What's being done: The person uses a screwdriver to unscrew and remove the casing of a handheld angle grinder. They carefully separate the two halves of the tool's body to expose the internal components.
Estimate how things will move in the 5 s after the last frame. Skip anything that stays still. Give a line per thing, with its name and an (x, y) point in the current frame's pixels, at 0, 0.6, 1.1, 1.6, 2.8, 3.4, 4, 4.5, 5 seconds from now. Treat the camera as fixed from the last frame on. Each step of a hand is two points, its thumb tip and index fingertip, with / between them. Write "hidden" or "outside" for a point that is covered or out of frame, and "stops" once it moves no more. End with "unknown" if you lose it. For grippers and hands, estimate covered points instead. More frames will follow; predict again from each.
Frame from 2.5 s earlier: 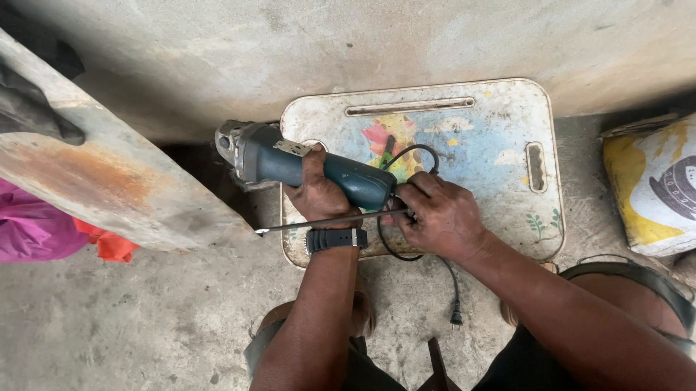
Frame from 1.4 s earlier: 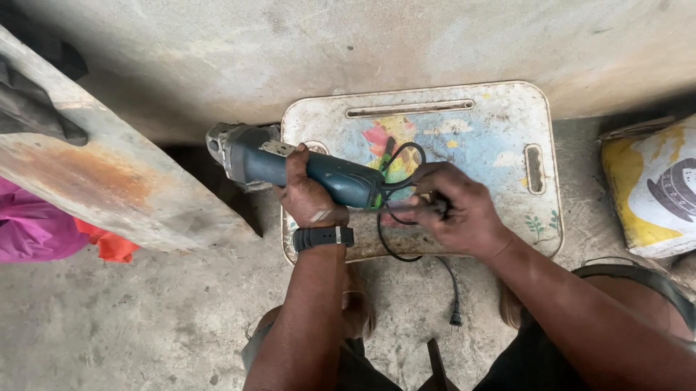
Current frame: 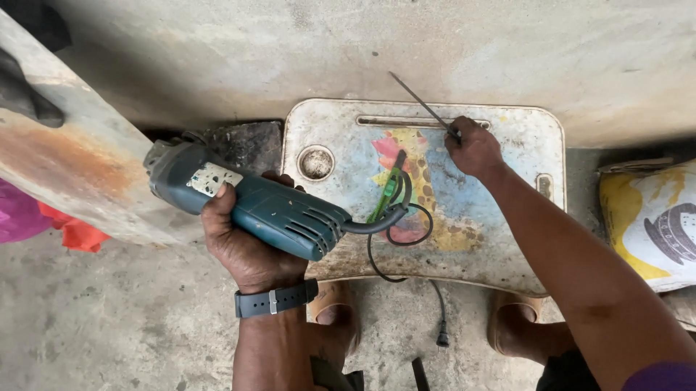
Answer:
teal and grey angle grinder: (239, 203) (245, 203) (241, 200) (238, 200) (210, 207) (348, 170) (346, 176) (203, 297) hidden
long black-handled screwdriver: (433, 113) (434, 118) (451, 134) (438, 159) (460, 159) (463, 177) stops
teal grinder rear cover: (304, 226) (302, 228) (297, 225) (291, 223) (262, 233) (412, 240) (428, 239) (429, 331) hidden
left hand: (230, 184)/(249, 188) (230, 189)/(255, 184) (227, 184)/(254, 180) (223, 180)/(249, 181) (188, 187)/(224, 185) (394, 203)/(373, 158) (379, 193)/(375, 166) (272, 347)/(262, 229) unknown
right hand: (450, 137)/(453, 129) (452, 137)/(456, 130) (461, 149)/(466, 143) (451, 173)/(455, 170) (474, 180)/(478, 172) (396, 298)/(401, 182) (430, 284)/(445, 220) (471, 270)/(464, 245) outside

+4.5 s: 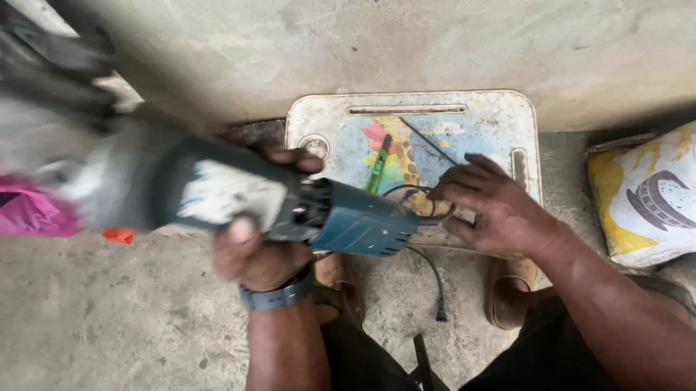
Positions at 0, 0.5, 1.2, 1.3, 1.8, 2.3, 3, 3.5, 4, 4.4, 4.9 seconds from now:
teal and grey angle grinder: (207, 185) hidden hidden hidden outside (253, 202) (225, 253) (291, 278) (237, 238) (332, 181) (319, 176)
teal grinder rear cover: (368, 222) outside outside outside (498, 307) (439, 369) hidden hidden hidden (427, 299) (416, 297)
right hand: (441, 224)/(432, 201) outside/(459, 333) outside/(420, 355) outside/(434, 359) (494, 339)/(493, 281) (484, 311)/(447, 249) (449, 225)/(423, 205) (461, 224)/(433, 212) (441, 217)/(424, 200) (440, 183)/(438, 170) (384, 232)/(368, 224)

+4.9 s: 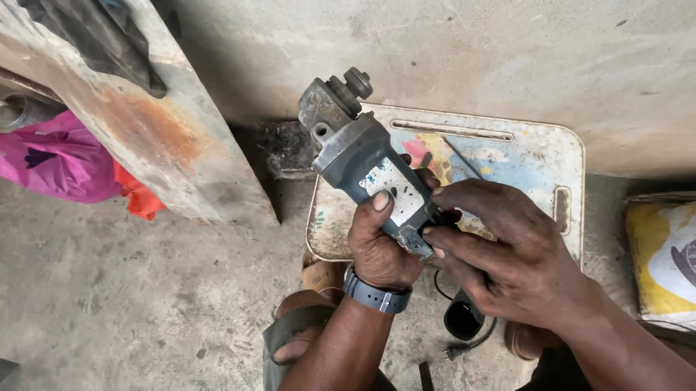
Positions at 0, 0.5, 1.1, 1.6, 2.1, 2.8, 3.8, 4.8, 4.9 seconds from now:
teal and grey angle grinder: (378, 179) (380, 182) (351, 186) (338, 179) (337, 177) (361, 182) (366, 181) (356, 186) (351, 190)
teal grinder rear cover: (464, 317) (458, 306) (452, 317) (464, 325) (460, 322) (445, 299) (445, 298) (438, 304) (434, 303)
left hand: (384, 198)/(415, 171) (390, 208)/(415, 172) (340, 205)/(386, 162) (323, 189)/(364, 163) (327, 186)/(368, 164) (357, 194)/(384, 166) (364, 189)/(374, 154) (332, 195)/(381, 169) (324, 201)/(378, 167)
right hand: (442, 246)/(430, 234) (439, 252)/(438, 245) (440, 263)/(437, 243) (447, 277)/(442, 220) (433, 266)/(429, 220) (434, 235)/(423, 231) (430, 240)/(424, 222) (416, 264)/(429, 214) (418, 274)/(434, 219)

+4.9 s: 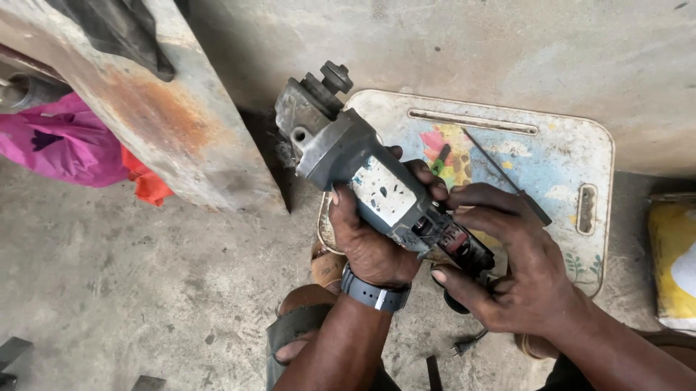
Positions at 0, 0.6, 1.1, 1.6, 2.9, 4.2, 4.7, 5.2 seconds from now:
teal and grey angle grinder: (370, 180) (376, 187) (372, 188) (367, 185) (376, 160) (372, 177) (367, 182) (382, 168)
teal grinder rear cover: (457, 303) (456, 319) (457, 315) (456, 303) (453, 292) (470, 310) (461, 310) (470, 306)
left hand: (341, 191)/(400, 157) (338, 195)/(414, 161) (335, 199)/(410, 158) (332, 200)/(395, 153) (346, 170)/(392, 135) (344, 189)/(393, 150) (340, 202)/(390, 160) (358, 177)/(406, 143)
right hand: (439, 271)/(460, 215) (442, 289)/(463, 242) (442, 279)/(462, 235) (441, 262)/(458, 217) (452, 222)/(448, 194) (443, 240)/(427, 239) (437, 249)/(428, 241) (455, 227)/(427, 227)

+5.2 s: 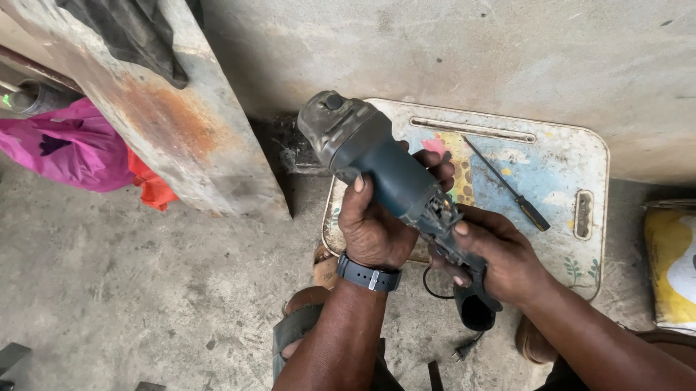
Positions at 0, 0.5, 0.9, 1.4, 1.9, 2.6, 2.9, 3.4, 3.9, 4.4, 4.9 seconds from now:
teal and grey angle grinder: (389, 174) (397, 161) (398, 157) (394, 155) (391, 157) (392, 157) (391, 155) (378, 176) (376, 177) (369, 174) (358, 175)
teal grinder rear cover: (475, 306) (480, 294) (483, 287) (472, 287) (465, 282) (467, 282) (470, 279) (458, 281) (473, 290) (474, 269) (464, 279)
left hand: (367, 182)/(412, 151) (403, 167)/(396, 149) (391, 165)/(385, 156) (396, 174)/(373, 133) (400, 168)/(371, 138) (394, 161)/(377, 144) (402, 156)/(393, 149) (366, 169)/(390, 146) (350, 163)/(391, 150) (361, 153)/(375, 156) (338, 165)/(374, 154)
right hand: (459, 231)/(431, 231) (472, 199)/(436, 219) (474, 206)/(456, 214) (485, 202)/(455, 219) (479, 196)/(438, 214) (476, 192)/(435, 210) (464, 207)/(444, 220) (436, 244)/(446, 226) (460, 253)/(431, 215) (465, 205)/(441, 201) (443, 255)/(435, 222)

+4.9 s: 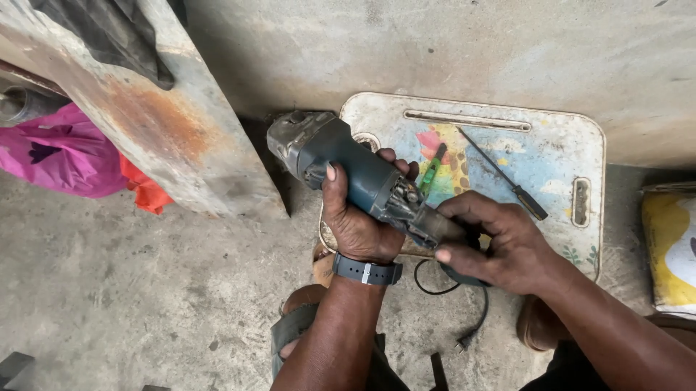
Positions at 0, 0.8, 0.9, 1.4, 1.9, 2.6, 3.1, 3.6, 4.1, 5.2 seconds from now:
teal and grey angle grinder: (353, 174) (344, 171) (343, 170) (352, 170) (339, 172) (339, 178) (326, 171) (319, 173) (314, 175) (320, 184)
long black-handled screwdriver: (502, 174) (502, 174) (502, 174) (506, 175) (557, 191) (516, 265) (452, 275) (439, 285) (430, 279) (433, 276)
teal grinder rear cover: (465, 276) (484, 275) (485, 274) (484, 269) (464, 279) (453, 282) (436, 273) (428, 272) hidden hidden
left hand: (333, 165)/(369, 152) (335, 173)/(359, 151) (333, 174)/(360, 154) (333, 166)/(366, 145) (328, 184)/(354, 146) (339, 204)/(358, 151) (334, 194)/(349, 149) (330, 198)/(342, 147) (332, 198)/(337, 147) (352, 217)/(352, 157)
right hand: (443, 253)/(433, 219) (566, 209)/(572, 199) (567, 211)/(570, 200) (514, 206)/(520, 191) (564, 225)/(541, 194) (513, 276)/(488, 227) (464, 281)/(451, 229) (446, 278)/(434, 225) (441, 271)/(429, 223) (435, 265)/(434, 204)

